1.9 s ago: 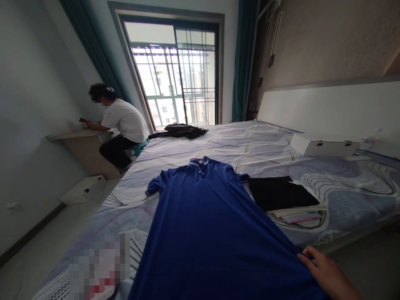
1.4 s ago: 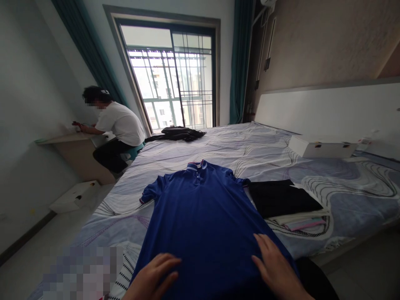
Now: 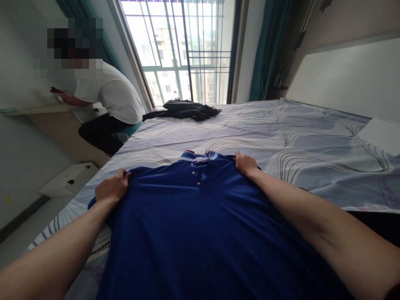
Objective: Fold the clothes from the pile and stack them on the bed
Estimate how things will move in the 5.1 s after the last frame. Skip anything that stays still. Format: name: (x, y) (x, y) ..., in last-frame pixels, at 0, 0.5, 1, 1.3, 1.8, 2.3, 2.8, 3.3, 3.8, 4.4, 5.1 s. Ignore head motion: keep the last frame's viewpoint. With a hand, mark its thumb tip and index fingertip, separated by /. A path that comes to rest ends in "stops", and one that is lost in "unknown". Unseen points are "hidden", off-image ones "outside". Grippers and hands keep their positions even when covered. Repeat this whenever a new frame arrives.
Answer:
blue polo shirt: (200, 233) (199, 238) (204, 238) (207, 233) (206, 233) (206, 234) (205, 236) (201, 239) (199, 239) (212, 254) outside
left hand: (134, 174)/(128, 176) (176, 177)/(174, 169) (212, 188)/(210, 176) (212, 188)/(210, 176) unknown
right hand: (236, 159)/(239, 159) (232, 161)/(232, 156) (262, 183)/(262, 175) (284, 184)/(294, 187) (291, 179)/(297, 183) (289, 171)/(292, 171) (234, 213)/(231, 194) (232, 174)/(233, 164) (227, 191)/(228, 177) (255, 206)/(259, 189) outside

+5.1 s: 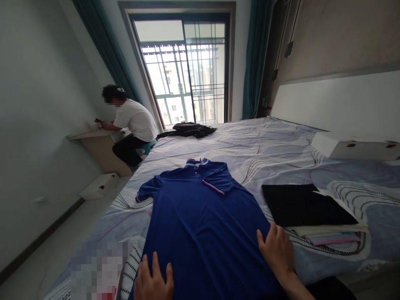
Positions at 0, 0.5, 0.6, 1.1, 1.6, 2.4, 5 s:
blue polo shirt: (200, 232) (204, 236) (206, 235) (203, 235) (196, 219) (196, 215) (206, 255)
left hand: (167, 267)/(157, 251) (150, 281)/(146, 274) (149, 284)/(150, 275) (164, 265)/(164, 247) (157, 200)/(150, 198) (140, 185)/(142, 182) unknown
right hand: (260, 230)/(268, 223) (280, 246)/(288, 263) (281, 247)/(289, 262) (254, 240)/(255, 226) (207, 225)/(203, 210) (201, 215)/(199, 200) (306, 296)/(302, 289)

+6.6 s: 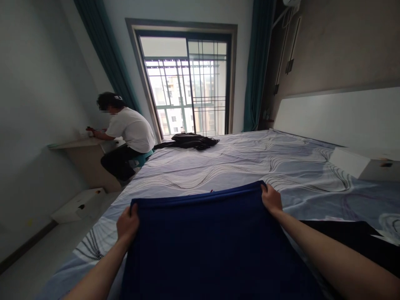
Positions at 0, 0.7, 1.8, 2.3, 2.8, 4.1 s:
blue polo shirt: (206, 246) (208, 244) (208, 253) (212, 276) outside (225, 298)
left hand: (136, 204)/(139, 210) (159, 199)/(150, 197) outside/(153, 285) outside outside (175, 259)/(171, 241)
right hand: (262, 185)/(262, 188) (244, 187)/(249, 186) (290, 284)/(273, 249) outside/(285, 293) outside (209, 255)/(210, 232)

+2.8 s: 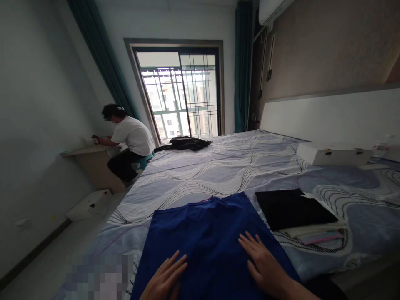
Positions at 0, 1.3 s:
blue polo shirt: (209, 246) (210, 236)
left hand: (183, 270)/(194, 250) (178, 218)/(174, 210)
right hand: (250, 262)/(237, 240) (199, 214)/(201, 203)

